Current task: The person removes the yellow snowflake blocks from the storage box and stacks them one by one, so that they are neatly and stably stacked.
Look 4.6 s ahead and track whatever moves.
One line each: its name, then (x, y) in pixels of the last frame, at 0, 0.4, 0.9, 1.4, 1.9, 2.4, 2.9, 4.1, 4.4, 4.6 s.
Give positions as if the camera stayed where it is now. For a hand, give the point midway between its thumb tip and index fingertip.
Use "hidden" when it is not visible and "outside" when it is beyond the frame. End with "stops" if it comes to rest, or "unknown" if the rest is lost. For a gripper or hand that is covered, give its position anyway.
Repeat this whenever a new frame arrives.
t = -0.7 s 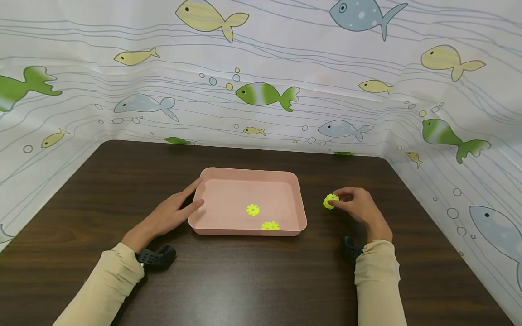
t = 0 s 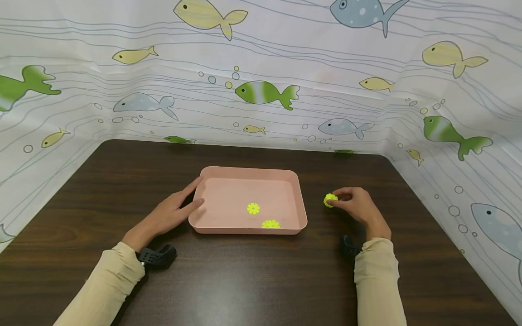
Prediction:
yellow snowflake block: (254, 208) (254, 208) (254, 208) (254, 208) (254, 208) (254, 208) (252, 208) (251, 204) (254, 197) (262, 191)
right hand: (328, 199) (327, 200) (327, 200) (324, 199) (321, 191) (268, 185) (246, 207) (245, 209) (247, 204) (255, 198)

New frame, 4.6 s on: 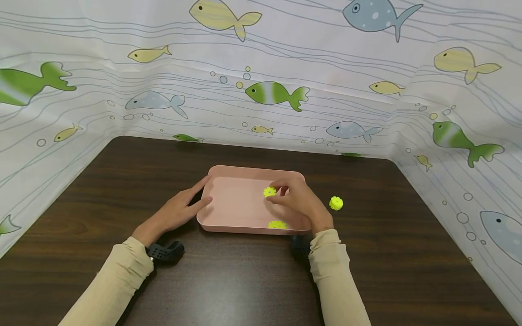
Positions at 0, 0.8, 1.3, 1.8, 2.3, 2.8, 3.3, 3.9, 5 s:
yellow snowflake block: (270, 192) (323, 184) (340, 197) (338, 199) stops
right hand: (263, 198) (321, 188) (337, 198) (335, 199) (334, 201) (334, 201) (333, 202) (331, 202) (278, 193)

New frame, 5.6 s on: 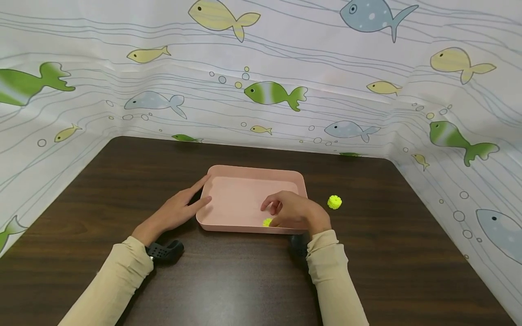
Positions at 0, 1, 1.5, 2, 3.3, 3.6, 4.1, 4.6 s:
yellow snowflake block: hidden (264, 212) (262, 208) (261, 208) (300, 185) (325, 185) (342, 194) (338, 197)
yellow snowflake block: (268, 223) (260, 214) (259, 210) stops
right hand: (262, 221) (259, 218) (256, 213) (256, 213) (296, 190) (323, 189) (339, 196) (336, 198)

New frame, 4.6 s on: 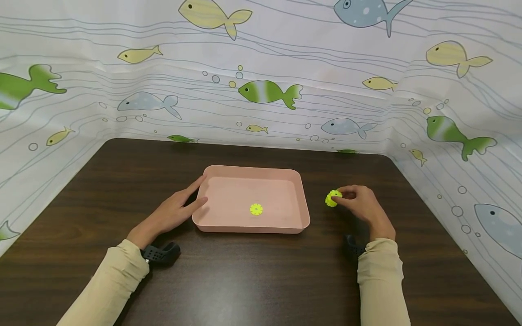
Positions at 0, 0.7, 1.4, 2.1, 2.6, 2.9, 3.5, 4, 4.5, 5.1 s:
yellow snowflake block: (256, 209) (256, 209) (256, 209) (256, 209) (256, 209) (255, 209) (254, 206) (256, 204) (274, 190) (292, 185)
right hand: (333, 196) (330, 198) (330, 194) (279, 187) (250, 210) (249, 212) (247, 211) (250, 209) (267, 196) (287, 190)

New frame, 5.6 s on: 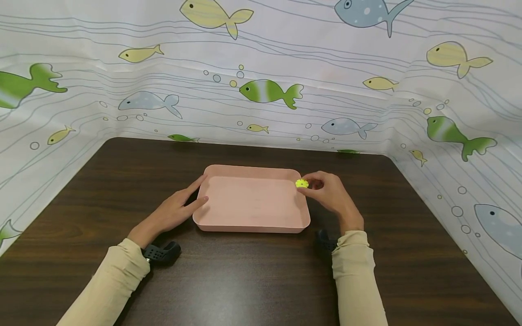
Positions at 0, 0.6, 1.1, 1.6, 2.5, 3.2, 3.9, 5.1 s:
yellow snowflake block: (302, 183) (321, 182) (334, 186) (335, 192) stops
right hand: (298, 188) (318, 185) (330, 187) (331, 193) (330, 195) (331, 194) (323, 195) (324, 195)

